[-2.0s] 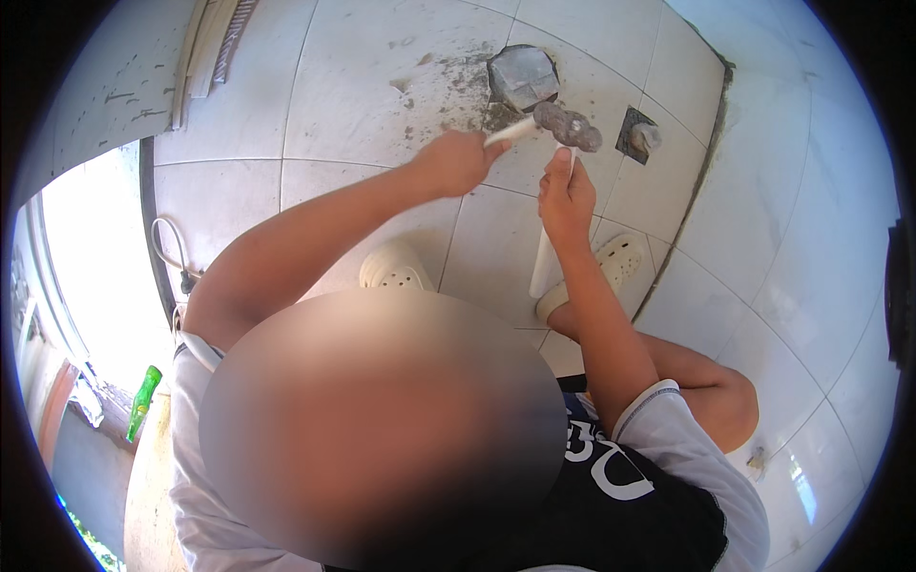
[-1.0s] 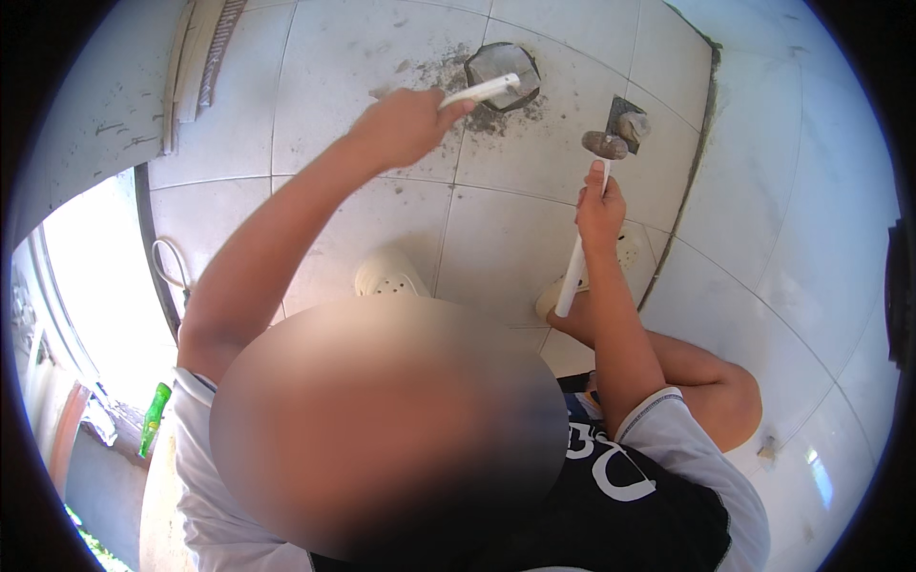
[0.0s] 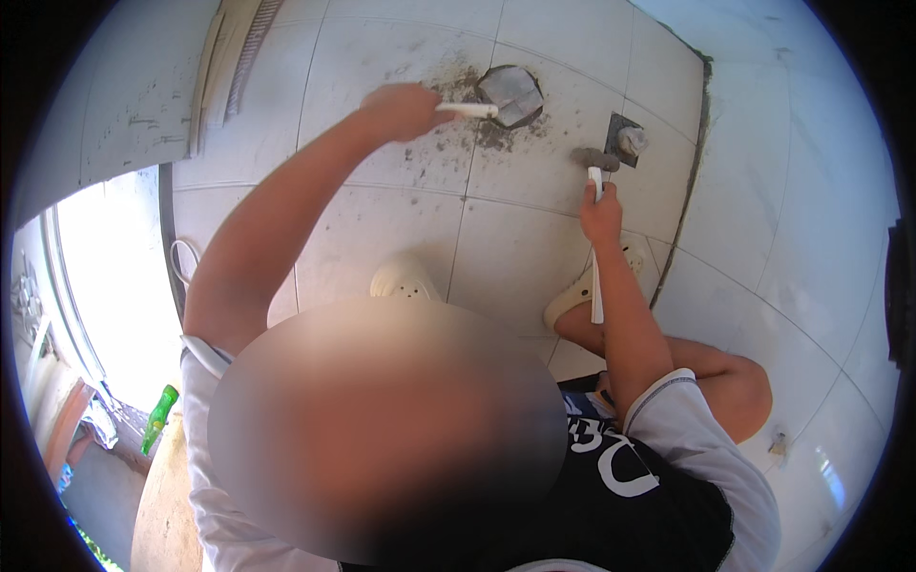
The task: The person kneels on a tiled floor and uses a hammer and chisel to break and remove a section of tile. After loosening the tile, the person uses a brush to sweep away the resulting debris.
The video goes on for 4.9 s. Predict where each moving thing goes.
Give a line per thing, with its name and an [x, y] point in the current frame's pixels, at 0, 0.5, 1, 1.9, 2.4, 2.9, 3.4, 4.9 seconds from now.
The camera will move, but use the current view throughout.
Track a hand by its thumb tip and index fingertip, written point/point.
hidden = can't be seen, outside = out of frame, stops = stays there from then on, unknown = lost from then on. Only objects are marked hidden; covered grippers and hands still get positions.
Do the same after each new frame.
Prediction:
hammer with white pipe handle: [595, 223] [593, 222] [595, 223] [593, 223] [594, 222] [589, 221] [581, 209] [581, 209]
slim white brush: [441, 109] [464, 135] [447, 120] [451, 108] [392, 61] [460, 152] [381, 151] [361, 112]
left hand: [462, 119]/[425, 120] [484, 142]/[450, 147] [460, 130]/[426, 122] [460, 121]/[427, 107] [433, 67]/[394, 69] [484, 169]/[461, 154] [396, 166]/[359, 168] [371, 121]/[360, 120]
right hand: [591, 180]/[599, 187] [587, 179]/[595, 187] [589, 179]/[597, 186] [588, 179]/[595, 187] [587, 178]/[596, 186] [585, 180]/[594, 190] [564, 153]/[582, 138] [465, 92]/[483, 71]

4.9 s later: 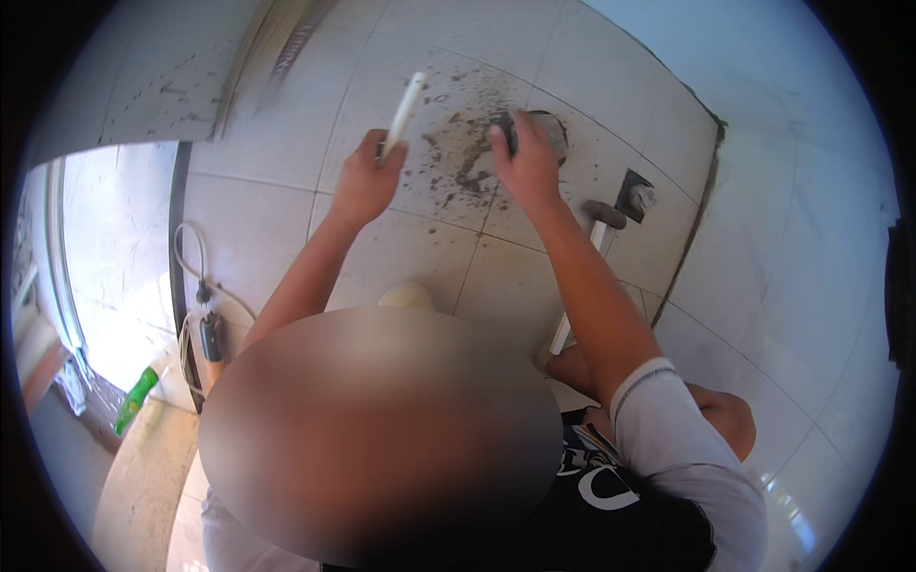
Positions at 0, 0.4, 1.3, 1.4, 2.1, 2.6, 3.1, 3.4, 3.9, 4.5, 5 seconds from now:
slim white brush: [395, 132] [393, 117] [540, 162] [560, 162] [530, 167] [538, 163] [534, 166] [535, 167] [536, 164] [522, 166] [519, 159]
left hand: [404, 143]/[391, 139] [400, 133]/[392, 135] [512, 225]/[511, 194] [510, 233]/[508, 212] [486, 236]/[478, 227] [477, 218]/[468, 217] [503, 197]/[495, 209] [521, 185]/[533, 198] [530, 178]/[548, 198] [526, 181]/[522, 205] [519, 171]/[517, 199]
right hand: [497, 131]/[516, 112] [446, 129]/[476, 108] [538, 149]/[533, 156] [558, 131]/[554, 137] [525, 143]/[539, 136] [539, 138]/[549, 127] [528, 143]/[538, 130] [530, 144]/[537, 143] [526, 137]/[531, 137] [583, 241]/[603, 252] [596, 239]/[599, 255]

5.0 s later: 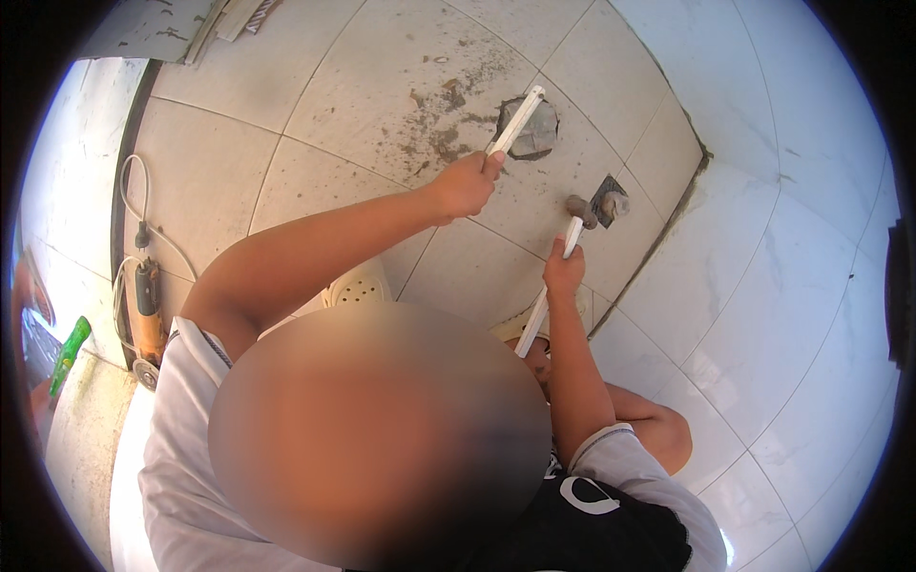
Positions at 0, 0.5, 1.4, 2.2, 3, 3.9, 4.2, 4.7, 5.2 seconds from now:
hammer with white pipe handle: [563, 263] [579, 230] [552, 171] [566, 199] [558, 182] [557, 189] [555, 190] [552, 192] [562, 171]
left hand: [504, 153]/[493, 180] [502, 155]/[494, 181] [497, 149]/[490, 177] [491, 154]/[473, 176] [487, 150]/[473, 177] [490, 151]/[470, 173] stops
right hand: [559, 235]/[559, 250] [586, 198]/[575, 214] [564, 130]/[546, 149] [586, 171]/[558, 180] [581, 146]/[556, 162] [580, 159]/[554, 172] [573, 158]/[552, 173] [571, 159]/[548, 175] [581, 145]/[555, 159]

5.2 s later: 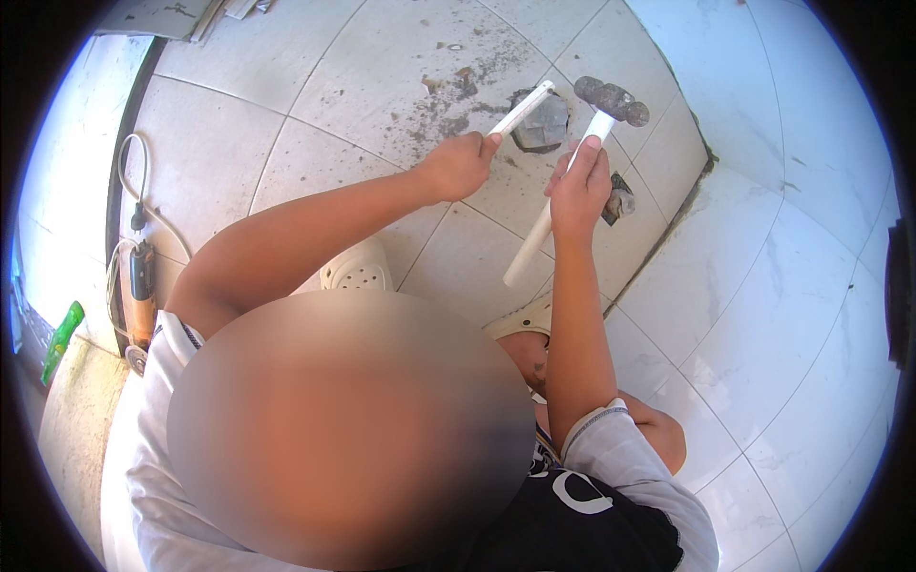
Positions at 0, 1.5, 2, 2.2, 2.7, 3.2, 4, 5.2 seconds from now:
hammer with white pipe handle: [577, 164] [540, 236] [538, 233] [538, 234] [537, 233] [541, 234] [541, 235] [543, 223]
slim white brush: [501, 130] [509, 130] [488, 151] [506, 127] [512, 140] [475, 152] [470, 139] [476, 147]
left hand: [500, 135]/[478, 158] [516, 136]/[482, 146] [482, 158]/[451, 179] [512, 135]/[476, 150] [498, 150]/[467, 169] [469, 163]/[436, 180] [472, 150]/[433, 164] [472, 163]/[439, 170]
right hand: [593, 140]/[565, 153] [554, 201]/[534, 215] [554, 197]/[534, 210] stops

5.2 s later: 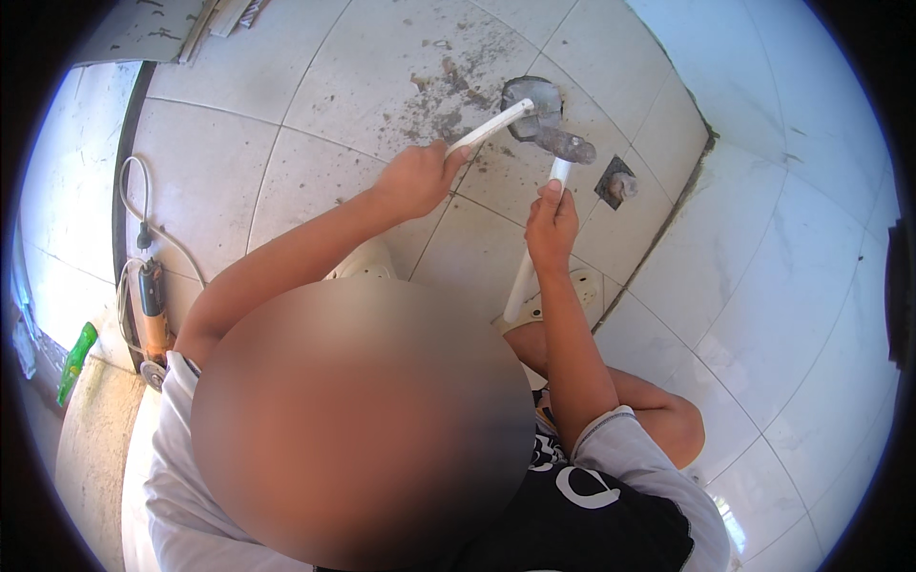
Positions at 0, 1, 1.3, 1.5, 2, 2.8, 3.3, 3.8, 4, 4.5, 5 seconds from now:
hammer with white pipe handle: [545, 212] [546, 205] [551, 181] [534, 175] [551, 201] [547, 196] [543, 194] [537, 233] [532, 236] [534, 243] [559, 241]
slim white brush: [471, 140] [469, 138] [469, 137] [466, 133] [472, 143] [467, 142] [472, 153] [477, 121] [474, 136] [484, 114] [454, 193]
left hand: [468, 157]/[436, 167] [466, 147]/[436, 168] [465, 145]/[436, 168] [467, 142]/[438, 166] [470, 155]/[437, 171] [466, 151]/[433, 174] [469, 160]/[436, 175] [478, 126]/[447, 146] [475, 136]/[448, 165] [483, 121]/[454, 143] [442, 203]/[414, 229]
right hand: [553, 183]/[538, 195] [554, 174]/[540, 193] [556, 153]/[544, 174] [542, 146]/[536, 164] [560, 172]/[543, 190] [557, 167]/[543, 184] [551, 162]/[537, 179] [538, 201]/[529, 218] [534, 205]/[524, 224] [537, 212]/[527, 230] [570, 207]/[564, 220]

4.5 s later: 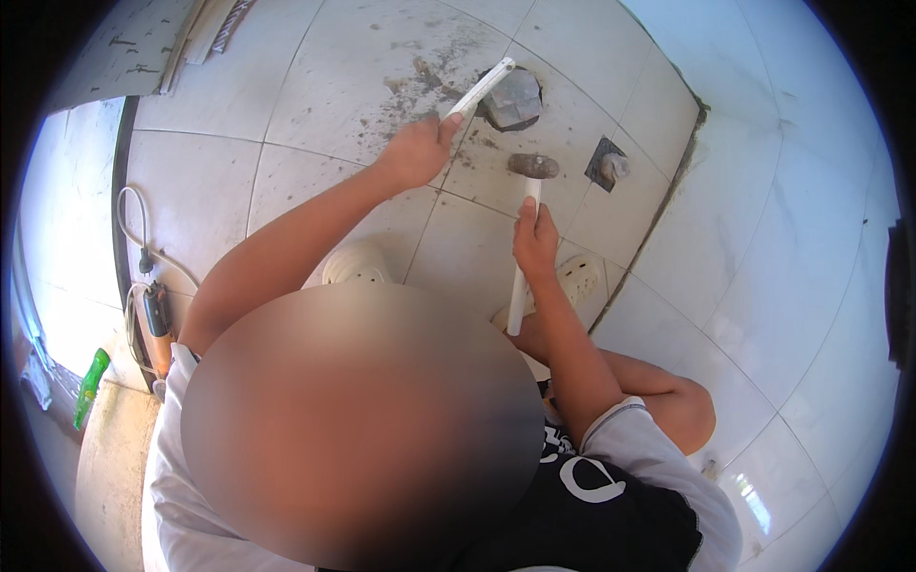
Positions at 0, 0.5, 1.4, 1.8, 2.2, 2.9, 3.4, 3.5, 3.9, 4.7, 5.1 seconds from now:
hammer with white pipe handle: [528, 233] [553, 228] [539, 222] stops
slim white brush: [461, 109] [440, 191] [466, 157] [443, 140] [429, 114] [507, 124] [479, 118] [492, 128] [511, 102] [518, 138] [499, 121]
left hand: [460, 115]/[436, 141] [428, 202]/[404, 230] [457, 171]/[418, 168] [433, 151]/[401, 147] [427, 130]/[386, 124] [436, 228]/[403, 219] [435, 237]/[407, 223] [435, 239]/[407, 224] [425, 237]/[397, 224] [430, 230]/[406, 216] [420, 235]/[396, 222]
right hand: [528, 202]/[520, 220] [561, 193]/[557, 207] [490, 137]/[464, 151] [464, 122]/[442, 139] [448, 97]/[426, 115] [509, 88]/[499, 102] [485, 82]/[476, 105] [490, 92]/[479, 115] [520, 68]/[501, 87] [510, 100]/[501, 119] [505, 79]/[484, 98]

